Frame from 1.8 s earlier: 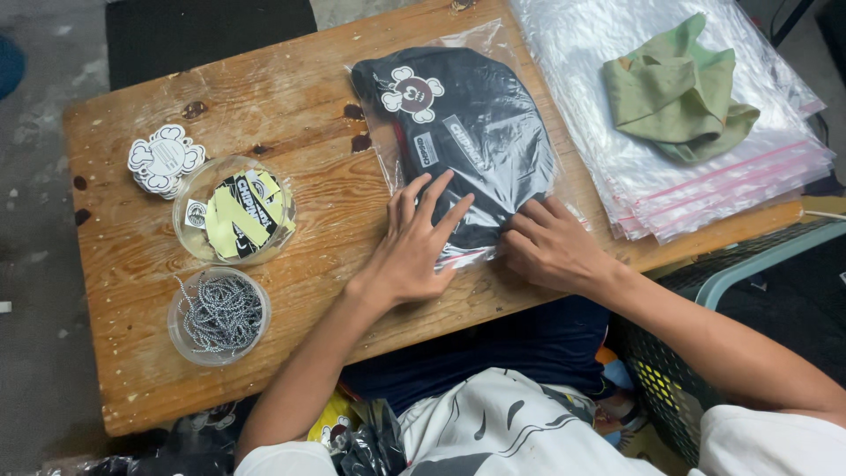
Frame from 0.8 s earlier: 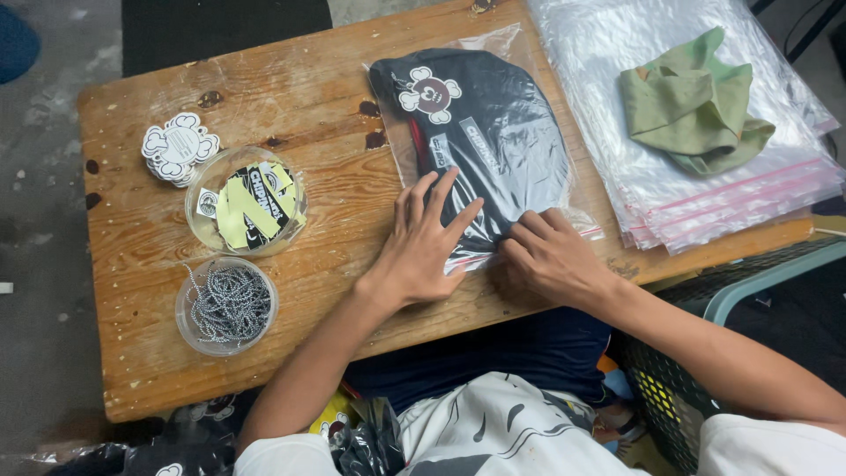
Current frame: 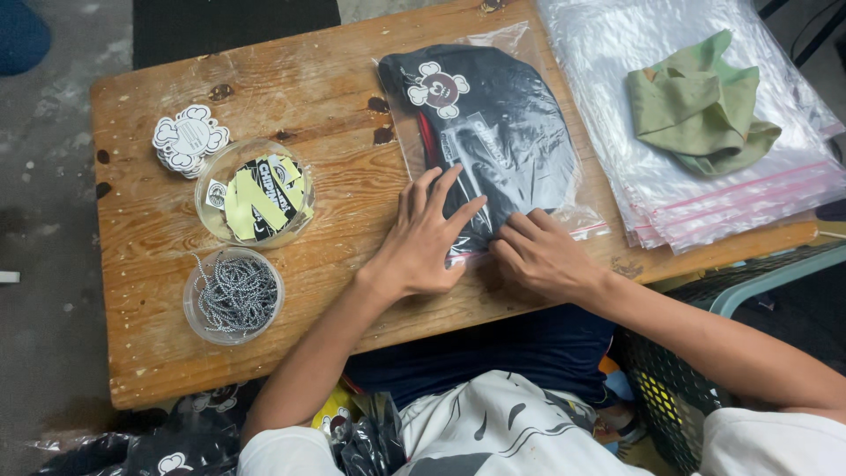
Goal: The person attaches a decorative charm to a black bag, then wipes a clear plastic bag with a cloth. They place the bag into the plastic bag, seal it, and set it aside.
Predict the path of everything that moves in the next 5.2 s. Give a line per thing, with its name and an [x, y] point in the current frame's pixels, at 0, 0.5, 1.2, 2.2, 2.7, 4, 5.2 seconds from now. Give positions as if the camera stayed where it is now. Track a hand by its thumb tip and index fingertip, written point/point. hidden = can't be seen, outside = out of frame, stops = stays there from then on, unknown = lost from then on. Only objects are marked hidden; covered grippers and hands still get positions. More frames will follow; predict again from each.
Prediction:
left hand: [455, 262]/[482, 201] [457, 262]/[482, 201] [461, 264]/[486, 202] [446, 201]/[470, 192] [448, 202]/[469, 193] [449, 202]/[470, 194] [440, 192]/[468, 181]
right hand: [497, 251]/[508, 254] [501, 250]/[516, 251] [491, 256]/[508, 250] [478, 257]/[490, 254] [480, 254]/[491, 252] [473, 262]/[484, 254] [445, 270]/[463, 259]

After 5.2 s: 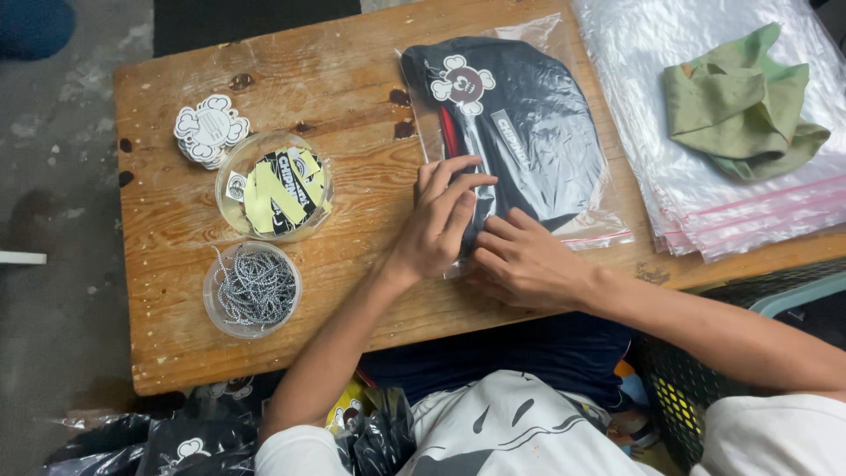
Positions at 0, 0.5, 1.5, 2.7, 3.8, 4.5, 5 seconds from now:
clear zip bag containing black fabric item with skull tag: [509, 143] [505, 143] [523, 208] [464, 229] [481, 235] [476, 243] [476, 241]
left hand: [466, 195]/[495, 183] [505, 267]/[530, 218] [528, 236]/[544, 201] [456, 215]/[446, 157] [456, 216]/[446, 163] [469, 282]/[458, 250] [470, 279]/[459, 248]
right hand: [467, 274]/[486, 263] [483, 66]/[479, 23] [625, 147]/[631, 125] [448, 289]/[464, 183] [458, 313]/[463, 293] [376, 176]/[386, 172] [378, 185]/[391, 181]

